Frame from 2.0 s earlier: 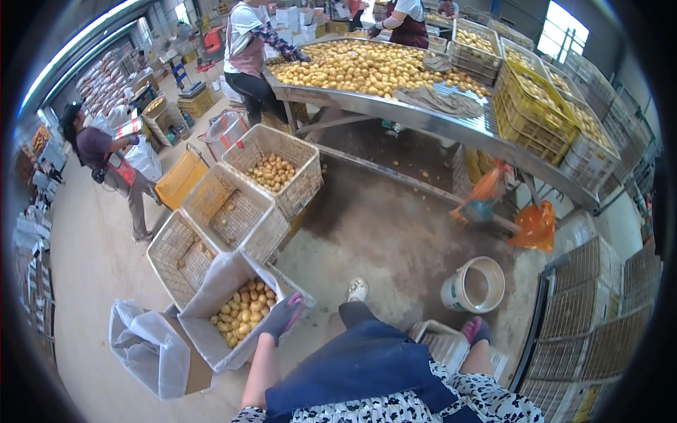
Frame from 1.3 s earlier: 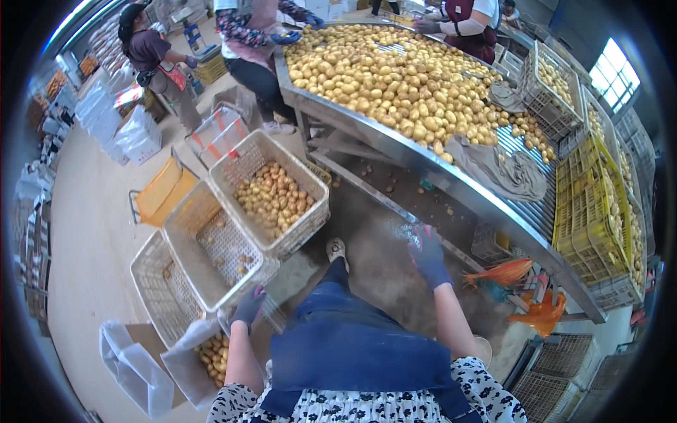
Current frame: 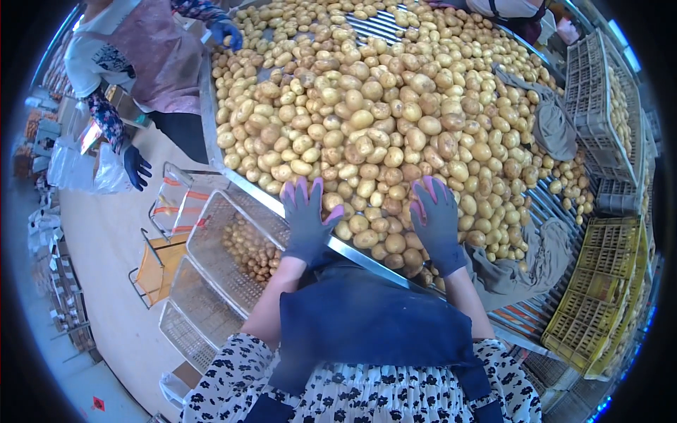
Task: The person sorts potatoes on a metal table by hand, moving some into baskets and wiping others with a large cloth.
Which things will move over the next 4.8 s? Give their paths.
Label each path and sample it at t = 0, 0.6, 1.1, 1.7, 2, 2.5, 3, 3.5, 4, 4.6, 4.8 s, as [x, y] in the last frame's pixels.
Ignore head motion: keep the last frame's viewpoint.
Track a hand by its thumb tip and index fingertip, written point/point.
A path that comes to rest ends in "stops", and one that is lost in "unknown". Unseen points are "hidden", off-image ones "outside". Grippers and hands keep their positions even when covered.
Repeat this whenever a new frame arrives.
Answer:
handful of small brownish potatoes: hidden hidden hidden [323, 201] [225, 240] hidden hidden hidden hidden hidden hidden
small yellow potato: hidden hidden hidden hidden hidden hidden [423, 197] [404, 224] [389, 224] hidden hidden
few small yellow potatoes: hidden hidden hidden hidden hidden hidden hidden hidden hidden [309, 121] [243, 151]
left hand: [335, 208]/[313, 180] [333, 168]/[333, 146] [349, 191]/[347, 171] [296, 181]/[322, 174] [212, 224]/[234, 222] [340, 179]/[340, 166] [297, 159]/[298, 148] [301, 94]/[303, 84] [335, 117]/[337, 108] [302, 120]/[310, 107] [264, 154]/[279, 145]
right hand: [414, 202]/[419, 184] [394, 187]/[396, 164] [392, 196]/[398, 176] [375, 212]/[380, 187] [401, 213]/[396, 193] [398, 203]/[396, 198] [442, 172]/[429, 165] [399, 204]/[397, 193] [386, 203]/[384, 194] [381, 145]/[386, 129] [293, 177]/[279, 155]

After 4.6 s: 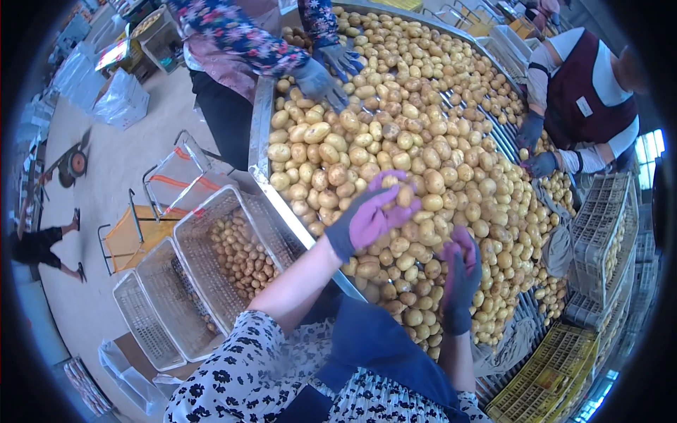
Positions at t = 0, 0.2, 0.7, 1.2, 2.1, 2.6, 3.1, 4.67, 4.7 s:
few small yellow potatoes: [399, 191] [312, 187] [163, 184] hidden hidden hidden hidden hidden hidden
left hand: [394, 188]/[403, 176] [351, 215]/[375, 215] [162, 176]/[171, 168] [338, 130]/[332, 114] [344, 212]/[336, 181] [346, 96]/[337, 78] [392, 114]/[394, 113] [312, 159]/[308, 142] [333, 150]/[330, 130]
right hand: [455, 246]/[459, 229] [366, 245]/[363, 218] [414, 248]/[414, 228] [402, 267]/[400, 252] [422, 224]/[431, 205] [423, 247]/[438, 229] [436, 163]/[444, 142] [444, 232]/[450, 211] [445, 234]/[451, 213]

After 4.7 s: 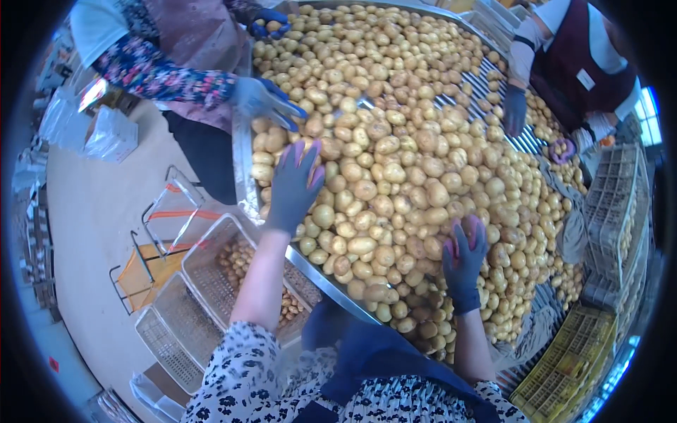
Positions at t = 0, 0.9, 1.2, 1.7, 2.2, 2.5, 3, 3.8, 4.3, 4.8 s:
few pale yellow potatoes: hidden hidden hidden hidden hidden hidden [314, 149] [304, 187] [296, 218] hidden
left hand: [321, 173]/[315, 150] [309, 239]/[285, 214] [338, 202]/[318, 168] [369, 186]/[365, 163] [373, 123]/[361, 114] [379, 185]/[385, 167] [315, 149]/[313, 142] [319, 196]/[314, 196] [298, 234]/[293, 203] [183, 253]/[186, 243]
right hand: [452, 244]/[457, 224] [454, 250]/[457, 233] [455, 249]/[457, 233] [454, 248]/[457, 232] [455, 247]/[458, 230] [456, 248]/[459, 231] [454, 247]/[458, 232] [423, 241]/[419, 222] [374, 244]/[366, 227] [394, 260]/[391, 240]

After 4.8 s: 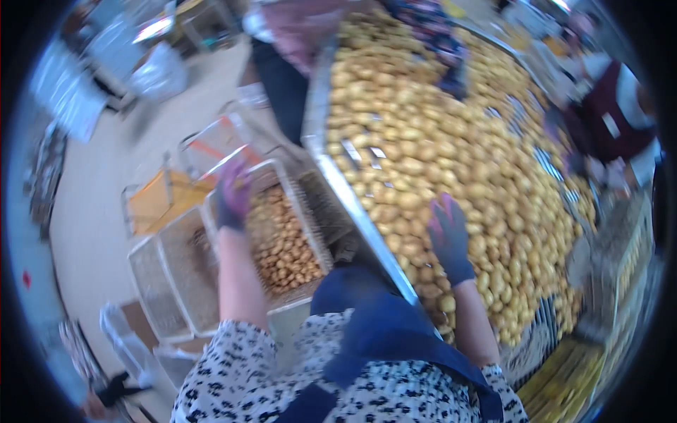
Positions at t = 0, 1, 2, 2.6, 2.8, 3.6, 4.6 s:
few brownish potatoes: hidden hidden hidden [426, 208] [425, 211] [423, 227] [260, 248]
left hand: [230, 169]/[236, 162] [438, 120]/[428, 95] [517, 204]/[515, 198] [432, 218]/[434, 214] [417, 220]/[422, 216] [421, 203]/[441, 212] [239, 235]/[255, 231]
right hand: [434, 222]/[436, 201] [462, 255]/[468, 242] [462, 245]/[465, 242] [490, 244]/[499, 233] [521, 219]/[522, 213] [514, 201]/[514, 198] [491, 258]/[499, 246]

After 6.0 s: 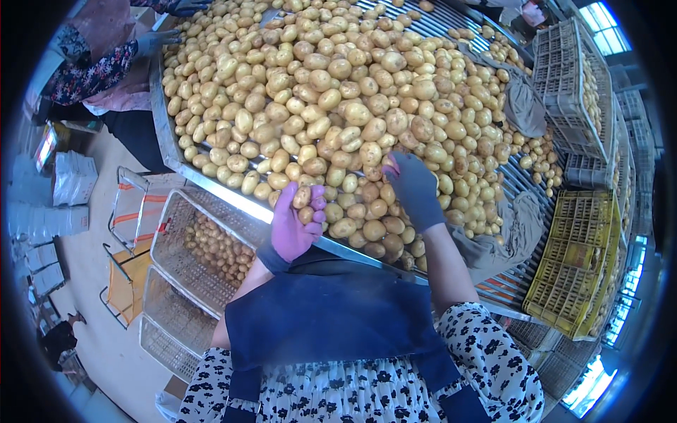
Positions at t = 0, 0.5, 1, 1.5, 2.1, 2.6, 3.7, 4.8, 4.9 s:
handful of small potatoes: [304, 204] [290, 212] [308, 225] [313, 229] [300, 203] [279, 192] [281, 215] hidden hidden
left hand: [289, 183]/[318, 189] [280, 190]/[301, 202] [302, 206]/[300, 223] [316, 213]/[325, 201] [305, 180]/[310, 178] [275, 178]/[286, 164] [264, 197]/[289, 182] [269, 162]/[254, 146] [267, 164]/[254, 146]
right hand: [387, 166]/[393, 155] [390, 215]/[392, 207] [361, 187]/[360, 178] [357, 195]/[355, 176] [321, 213]/[310, 191] [431, 157]/[435, 137] [322, 192]/[319, 165] [426, 191]/[440, 169] [424, 191]/[438, 168]

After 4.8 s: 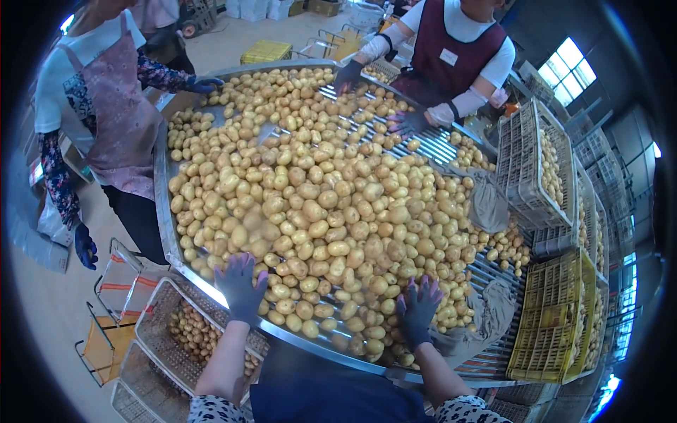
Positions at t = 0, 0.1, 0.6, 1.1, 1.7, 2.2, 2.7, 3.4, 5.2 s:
left hand: [263, 275]/[251, 259] [262, 277]/[251, 260] [259, 279]/[249, 262] [335, 263]/[326, 234] [310, 207]/[302, 196] [332, 183]/[327, 177] [147, 302]/[146, 297] [319, 240]/[315, 230] [292, 217]/[292, 201]
right hand: [401, 299]/[412, 280] [399, 299]/[411, 279] [399, 298]/[409, 277] [402, 296]/[412, 276] [402, 299]/[412, 280] [399, 296]/[408, 277] [402, 293]/[412, 274] [401, 294]/[411, 274] [350, 296]/[340, 275]

